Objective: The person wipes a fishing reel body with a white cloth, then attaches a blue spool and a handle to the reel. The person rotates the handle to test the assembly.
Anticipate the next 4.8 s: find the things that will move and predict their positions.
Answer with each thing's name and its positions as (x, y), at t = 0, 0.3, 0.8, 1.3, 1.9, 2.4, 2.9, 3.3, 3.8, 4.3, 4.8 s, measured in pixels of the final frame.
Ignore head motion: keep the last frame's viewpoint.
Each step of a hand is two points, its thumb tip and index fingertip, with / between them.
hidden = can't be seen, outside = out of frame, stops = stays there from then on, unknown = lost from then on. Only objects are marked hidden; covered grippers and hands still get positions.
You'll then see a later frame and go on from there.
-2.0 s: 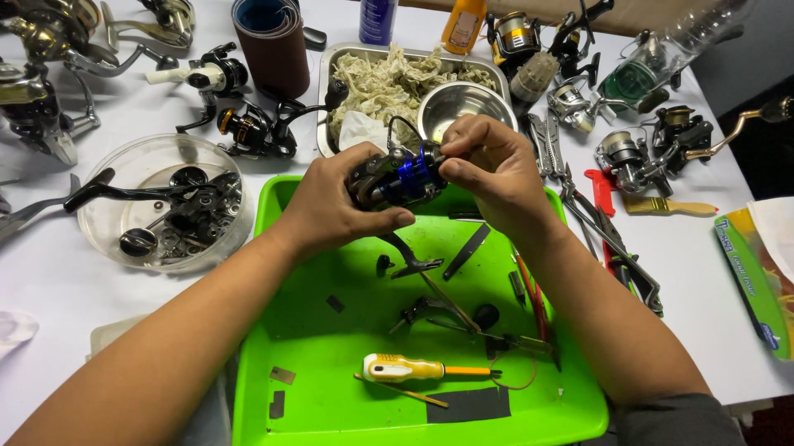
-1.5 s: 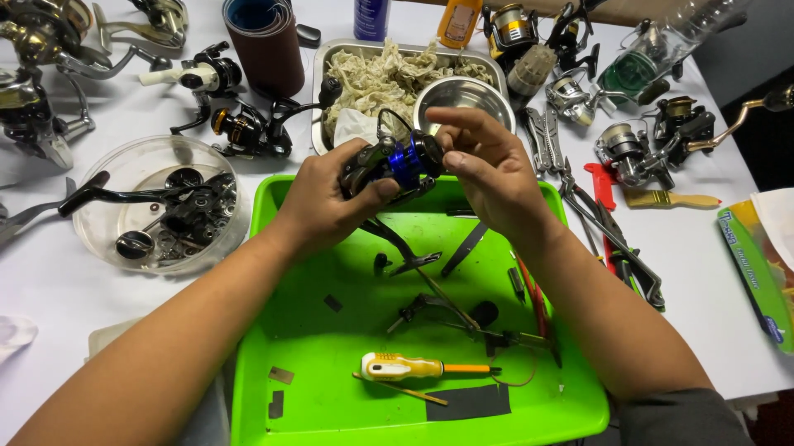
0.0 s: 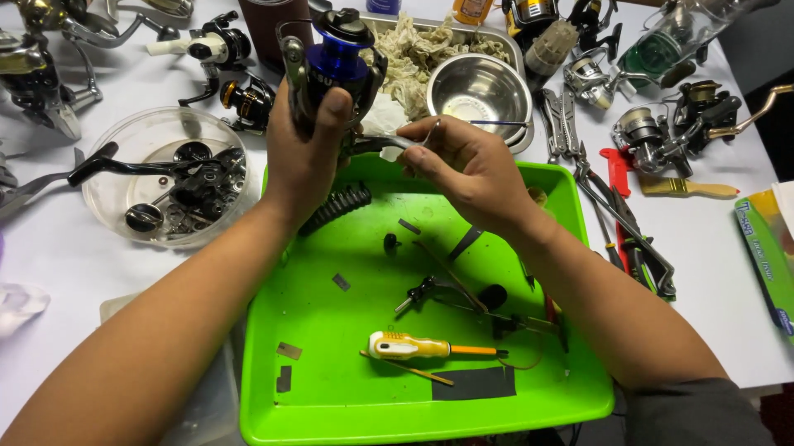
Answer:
spinning reel with blue spool: (335, 89) (335, 88) (360, 93) (395, 97) (452, 66) (450, 71) (453, 68) (447, 73) (440, 75) stops
reel crank handle with black knob: (449, 290) (449, 290) (449, 290) (449, 290) (449, 290) (475, 296) (473, 306) (410, 236) (377, 181) (389, 191) (394, 204)
left hand: (345, 99)/(336, 97) (343, 97)/(335, 108) (371, 119)/(367, 98) (397, 138)/(407, 112) (404, 170)/(396, 156) (423, 285)/(426, 282) (430, 286)/(443, 280) (410, 166)/(421, 146) (401, 147)/(416, 126) (404, 156)/(426, 131) (415, 155)/(432, 137)
right hand: (409, 158)/(399, 138) (415, 157)/(402, 138) (446, 119)/(429, 116) (481, 89)/(464, 106) (542, 59)/(517, 82) (535, 62)/(514, 89) (537, 64)/(516, 88) (530, 65)/(512, 91) (526, 73)/(506, 97) (525, 78)/(503, 101) (521, 82)/(502, 103)

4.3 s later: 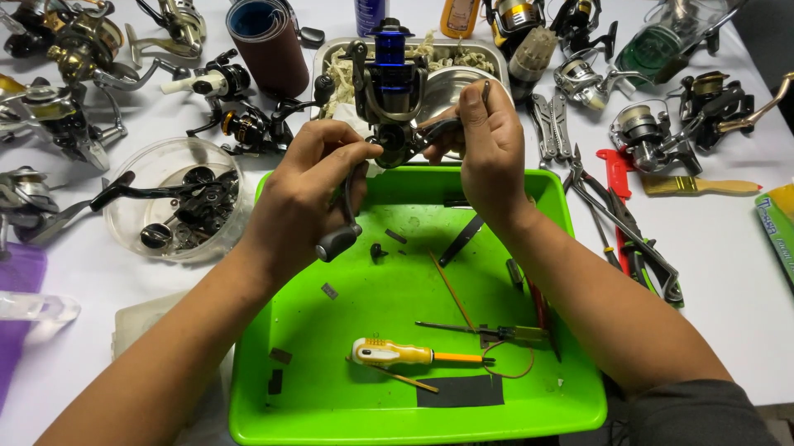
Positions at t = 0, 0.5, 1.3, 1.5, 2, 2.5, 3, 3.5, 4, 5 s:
spinning reel with blue spool: (391, 95) (391, 97) (399, 93) (402, 89) (399, 90) (396, 86) (358, 97) (281, 145) (299, 172) (355, 200)
reel crank handle with black knob: (347, 204) (353, 216) (370, 199) (370, 193) (378, 197) (383, 193) (369, 209) (336, 254) (330, 272) (324, 308)
small black screw cap: (377, 251) (377, 251) (377, 251) (377, 251) (377, 251) (377, 251) (377, 251) (377, 251) (378, 248) (401, 215)
left hand: (359, 171)/(375, 148) (369, 170)/(382, 152) (374, 168)/(390, 134) (371, 163)/(389, 135) (367, 149)/(364, 140) (376, 156)/(370, 133) (362, 125)/(343, 93) (326, 143)/(338, 155) (311, 161)/(357, 167) (359, 190)/(389, 190)
right hand: (469, 92)/(458, 114) (465, 96)/(455, 116) (472, 96)/(461, 114) (471, 97)/(461, 115) (464, 107)/(460, 124) (456, 114)/(453, 130) (415, 146)/(423, 150) (354, 217)/(357, 171) (374, 254)/(368, 234) (400, 212)/(388, 192)

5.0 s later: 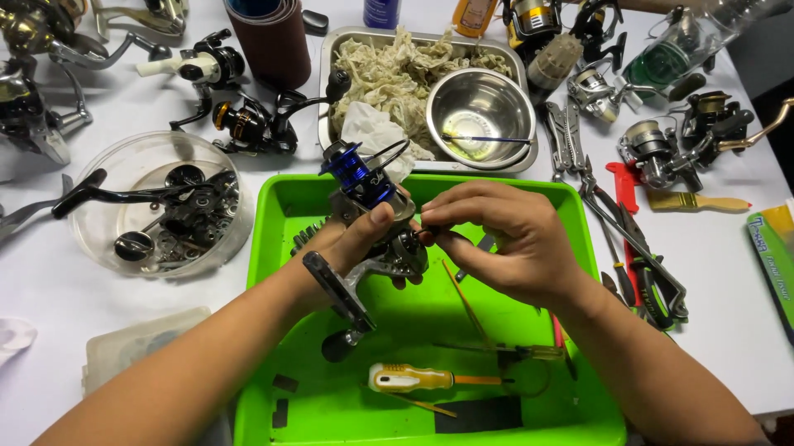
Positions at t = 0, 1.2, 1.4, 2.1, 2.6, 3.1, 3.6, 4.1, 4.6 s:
left hand: (390, 209)/(411, 204) (404, 214)/(430, 220) (404, 216)/(430, 222) (404, 218)/(428, 230) (401, 214)/(418, 229) (405, 219)/(416, 242) (404, 225)/(411, 244) (406, 223)/(412, 238) (408, 221)/(414, 236)
right hand: (436, 235)/(426, 214) (427, 246)/(418, 232) (429, 249)/(419, 233) (426, 240)/(423, 220) (424, 242)/(422, 224) (420, 239)/(427, 231) (428, 241)/(426, 230) (425, 241)/(429, 235) (428, 250)/(425, 232)

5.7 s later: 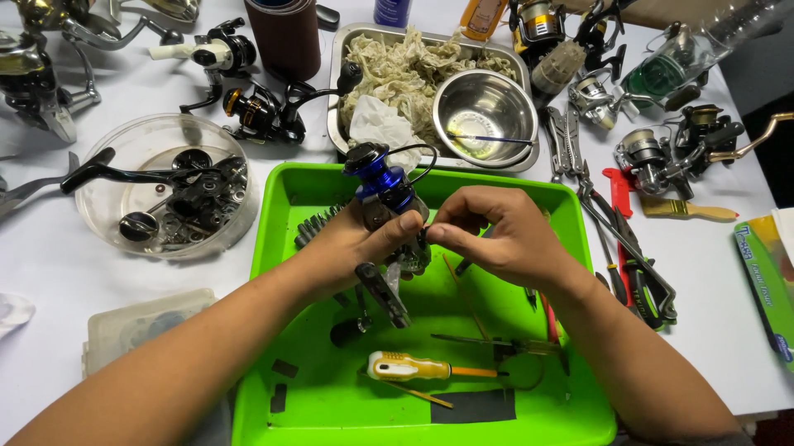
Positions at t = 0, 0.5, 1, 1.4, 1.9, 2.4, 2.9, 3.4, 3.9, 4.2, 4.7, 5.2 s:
right hand: (432, 232)/(432, 226) (437, 233)/(435, 221) (438, 222)/(436, 228) (437, 227)/(433, 221) (435, 222)/(434, 228) (435, 228)/(432, 224) (437, 230)/(430, 221) (439, 217)/(436, 222) (437, 219)/(436, 229) (439, 215)/(436, 226) (434, 225)/(432, 223) (434, 226)/(427, 217)

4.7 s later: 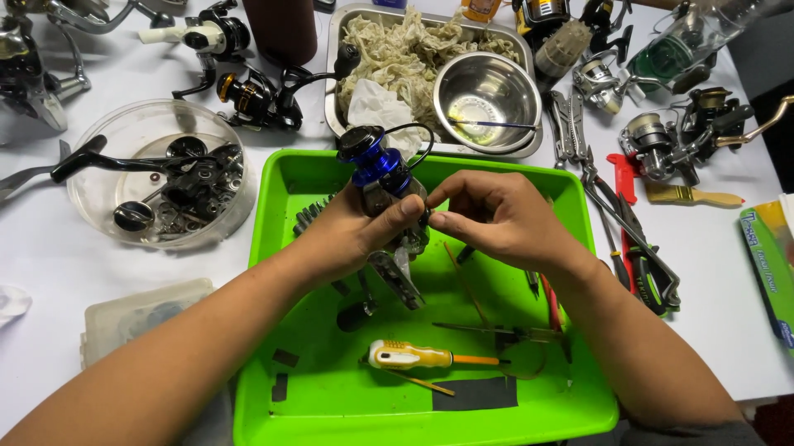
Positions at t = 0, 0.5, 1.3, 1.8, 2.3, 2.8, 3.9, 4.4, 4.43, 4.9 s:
spinning reel with blue spool: (387, 196) (385, 196) (385, 195) (382, 192) (377, 187) (370, 185) (366, 180) (370, 184) stops
reel crank handle with black knob: (365, 302) (366, 302) (366, 302) (366, 299) (365, 297) (357, 295) (351, 301) stops
small black screw cap: (426, 217) (424, 214) (424, 213) (422, 210) (419, 203) (414, 195) (406, 197) (405, 205) (405, 205) hidden
left hand: (420, 199)/(409, 204) (419, 199)/(407, 204) (416, 196)/(404, 204) (411, 193)/(403, 204) (416, 201)/(399, 188) (412, 196)/(391, 165) (399, 174)/(408, 180) (397, 184)/(399, 202) (402, 186)/(402, 204) (417, 183)/(414, 203)
right hand: (435, 213)/(433, 211) (435, 213)/(428, 205) (433, 209)/(430, 210) (428, 216)/(423, 202) (425, 211)/(420, 194) (417, 203)/(414, 184) (419, 212)/(423, 168) (418, 215)/(415, 165) (414, 213)/(413, 166) (410, 211)/(407, 167)

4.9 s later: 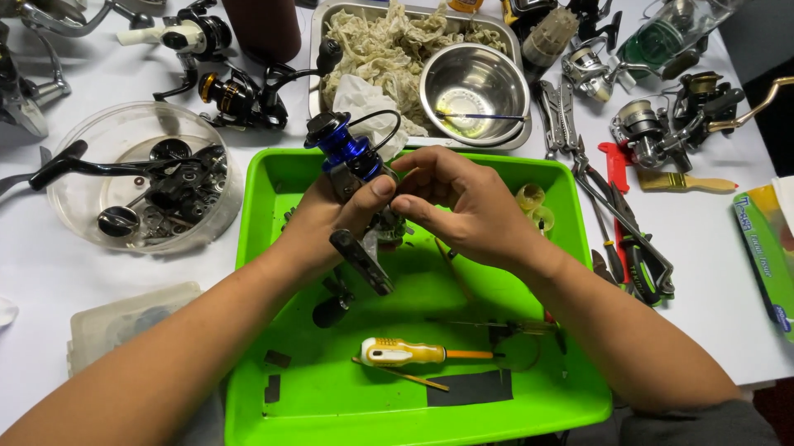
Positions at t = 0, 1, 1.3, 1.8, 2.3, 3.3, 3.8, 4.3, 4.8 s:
left hand: (402, 179)/(401, 199) (397, 179)/(404, 174) (396, 176)/(402, 168) (395, 173)/(401, 166) (393, 174)/(397, 166) (398, 182)/(380, 178) stops
right hand: (396, 207)/(392, 163) (396, 209)/(378, 155) (398, 212)/(377, 159) (406, 210)/(380, 157) (401, 201)/(378, 157) (397, 203)/(410, 110) (397, 204)/(406, 115) (399, 214)/(404, 122) (398, 209)/(403, 129)

